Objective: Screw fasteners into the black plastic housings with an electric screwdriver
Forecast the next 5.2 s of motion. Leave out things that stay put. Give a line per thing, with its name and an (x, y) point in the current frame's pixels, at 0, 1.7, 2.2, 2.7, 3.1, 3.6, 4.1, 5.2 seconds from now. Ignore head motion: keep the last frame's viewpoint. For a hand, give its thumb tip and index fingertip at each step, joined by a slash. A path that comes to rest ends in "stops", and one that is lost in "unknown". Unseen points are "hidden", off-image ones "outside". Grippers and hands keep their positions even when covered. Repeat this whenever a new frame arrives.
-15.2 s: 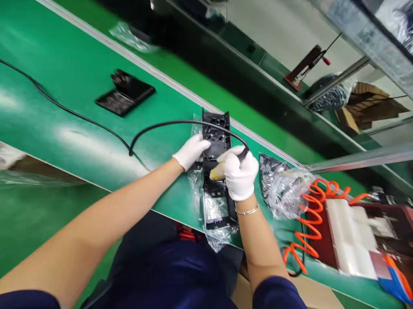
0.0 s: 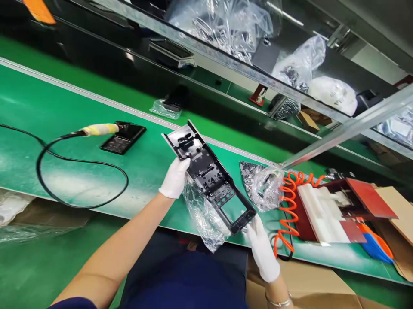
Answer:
long black plastic housing: (210, 176) (170, 200) (173, 197) (182, 197) (202, 201) (224, 210) (219, 208) (197, 201)
right hand: (250, 220)/(249, 206) (272, 225)/(259, 215) (271, 225)/(259, 216) (273, 225)/(261, 217) (273, 225)/(264, 219) (274, 225)/(267, 219) (274, 224)/(267, 217) (283, 230)/(272, 221)

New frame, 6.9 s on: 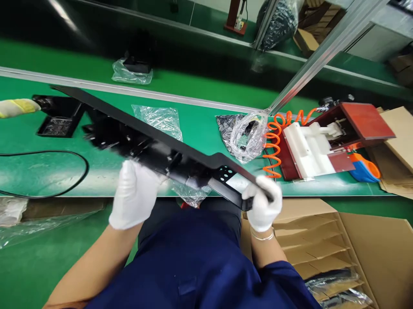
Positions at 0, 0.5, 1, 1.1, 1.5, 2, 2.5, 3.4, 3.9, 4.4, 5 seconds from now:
long black plastic housing: (161, 154) (173, 153) (180, 162) (178, 162) (180, 164) stops
small black plastic insert: hidden hidden hidden hidden hidden hidden hidden (262, 131) (248, 130) (237, 126) (233, 132)
left hand: (132, 157)/(161, 151) (147, 124)/(176, 125) (160, 129)/(193, 129) (161, 130)/(193, 131) (162, 131)/(194, 132) (164, 133)/(195, 135) (166, 133)/(196, 135) stops
right hand: (251, 184)/(245, 179) (241, 146)/(239, 149) (238, 148)/(243, 145) (239, 150)/(244, 147) (240, 137)/(245, 137) (236, 143)/(242, 142) unknown

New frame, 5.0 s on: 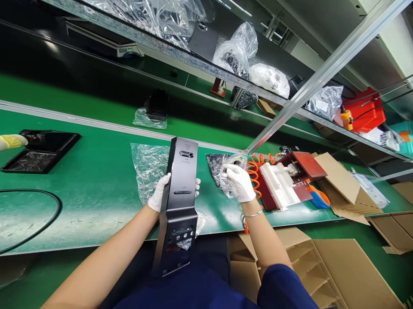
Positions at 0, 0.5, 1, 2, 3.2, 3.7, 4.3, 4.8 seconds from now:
long black plastic housing: (179, 203) (179, 204) (180, 203) (182, 204) (181, 205) (175, 207) (223, 200) (313, 244)
small black plastic insert: (225, 171) (245, 186) (207, 172) (186, 154) hidden hidden hidden hidden
left hand: (172, 173)/(196, 175) (170, 173)/(194, 176) (170, 174)/(195, 175) (171, 174)/(196, 176) (171, 181)/(186, 182) (161, 182)/(192, 173) (203, 192)/(205, 180) (197, 190)/(193, 181)
right hand: (225, 170)/(225, 166) (239, 186)/(233, 183) (208, 167)/(209, 170) (189, 151)/(192, 155) (183, 152)/(189, 148) (206, 189)/(201, 178) (240, 224)/(235, 209) (341, 273)/(329, 258)

